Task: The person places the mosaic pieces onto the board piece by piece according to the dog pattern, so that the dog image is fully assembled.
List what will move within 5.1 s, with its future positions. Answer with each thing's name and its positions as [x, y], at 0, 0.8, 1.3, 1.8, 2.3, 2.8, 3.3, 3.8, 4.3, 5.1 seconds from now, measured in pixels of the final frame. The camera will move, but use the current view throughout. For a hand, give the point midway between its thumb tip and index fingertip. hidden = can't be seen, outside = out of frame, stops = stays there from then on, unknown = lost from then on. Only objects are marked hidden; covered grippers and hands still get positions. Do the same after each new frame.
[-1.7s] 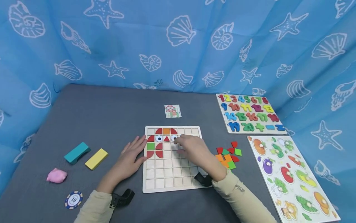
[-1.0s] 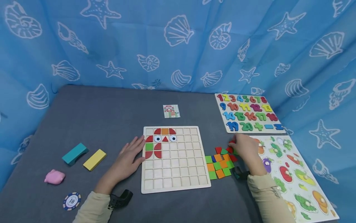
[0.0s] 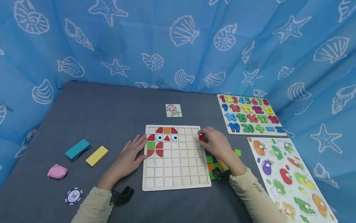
red quarter-circle tile: [202, 138] [176, 145] stops
red quarter-circle tile: [231, 151] [231, 151] [231, 151] [231, 151] [230, 147] [227, 146] [209, 143] [176, 152] stops
right hand: [202, 140] [178, 145] [194, 142] [230, 147] [231, 148] [228, 148] [210, 145] [178, 153] [177, 153] [209, 152]

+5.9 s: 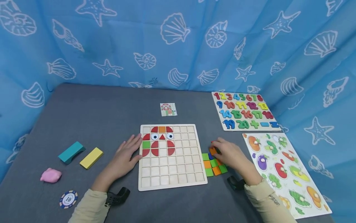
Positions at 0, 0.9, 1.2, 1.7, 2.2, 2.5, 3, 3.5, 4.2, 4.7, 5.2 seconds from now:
orange square tile: [213, 151] [163, 152] stops
green square tile: [205, 157] [205, 157] [205, 157] [205, 157] [205, 152] [204, 149] [168, 158] [162, 159] stops
right hand: [214, 152] [166, 153] [165, 153] [203, 148] [206, 154] [204, 151] [170, 159] [164, 161] [186, 158] [216, 164] [211, 161]

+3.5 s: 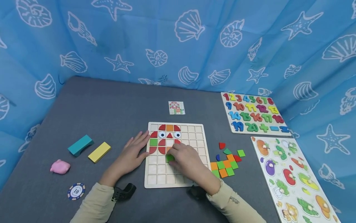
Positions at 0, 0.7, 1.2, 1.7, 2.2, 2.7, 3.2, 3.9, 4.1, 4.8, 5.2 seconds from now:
green square tile: [221, 165] [220, 164] [220, 164] [219, 160] [177, 166] [171, 168] stops
green square tile: [216, 173] [216, 173] [216, 173] [216, 173] [216, 173] [215, 173] [215, 173] [216, 179] [217, 182] [191, 179] [171, 180]
right hand: [172, 160] [194, 159] [223, 166] [218, 163] [178, 168] [173, 169] [215, 174] [218, 181] [219, 184] [193, 180] [174, 181]

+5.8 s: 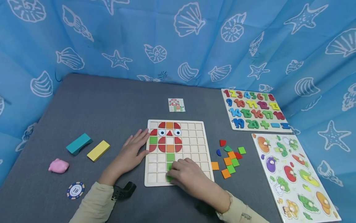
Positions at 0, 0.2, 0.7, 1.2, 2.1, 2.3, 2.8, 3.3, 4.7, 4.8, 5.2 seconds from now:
orange square tile: [215, 166] [215, 166] [216, 166] [202, 157] [179, 157] stops
orange square tile: [226, 173] [226, 173] [226, 173] [226, 173] [226, 173] [226, 173] [223, 170] [186, 167] [180, 167] stops
orange square tile: [228, 161] [228, 161] [228, 161] [228, 161] [228, 161] [228, 161] [228, 161] [228, 161] [228, 163] [228, 163] [218, 160]
right hand: [172, 180] [177, 177] [216, 167] [202, 159] [199, 159] [219, 166] [224, 172] [188, 168] [228, 163] [229, 164] [219, 162]

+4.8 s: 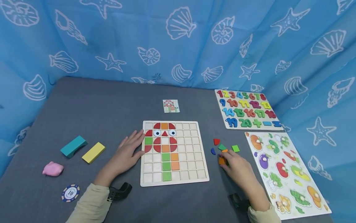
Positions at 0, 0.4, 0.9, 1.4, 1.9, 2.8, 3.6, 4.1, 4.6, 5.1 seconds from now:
orange square tile: [222, 161] [212, 158] [186, 156] [183, 157] stops
orange square tile: [225, 151] [225, 151] [225, 151] [225, 151] [225, 152] [193, 163] [184, 165] stops
dark green quarter-circle tile: [222, 147] [222, 147] [222, 147] [222, 147] [222, 147] [222, 147] [222, 147] [221, 146] [220, 147] [207, 150]
right hand: [223, 162] [213, 160] [187, 159] [187, 157] [225, 152] [195, 165] [197, 160] [223, 147] [222, 150] [207, 152]

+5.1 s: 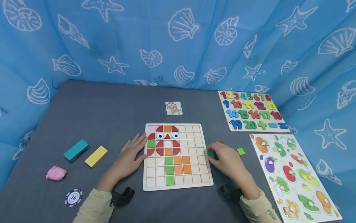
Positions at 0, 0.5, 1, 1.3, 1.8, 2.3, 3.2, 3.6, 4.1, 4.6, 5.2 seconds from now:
dark green quarter-circle tile: [211, 154] [194, 159] stops
green square tile: [235, 164] [235, 164] [235, 165] [235, 165] [236, 164] [210, 166] [195, 168] stops
green square tile: [233, 174] [233, 174] [233, 174] [233, 174] [233, 174] hidden hidden [233, 174] [218, 172] [199, 179] [197, 179]
right hand: [211, 155] [194, 161] [222, 161] [234, 166] [238, 165] [213, 167] [211, 169] [230, 174] [220, 173] [200, 181] [199, 180]

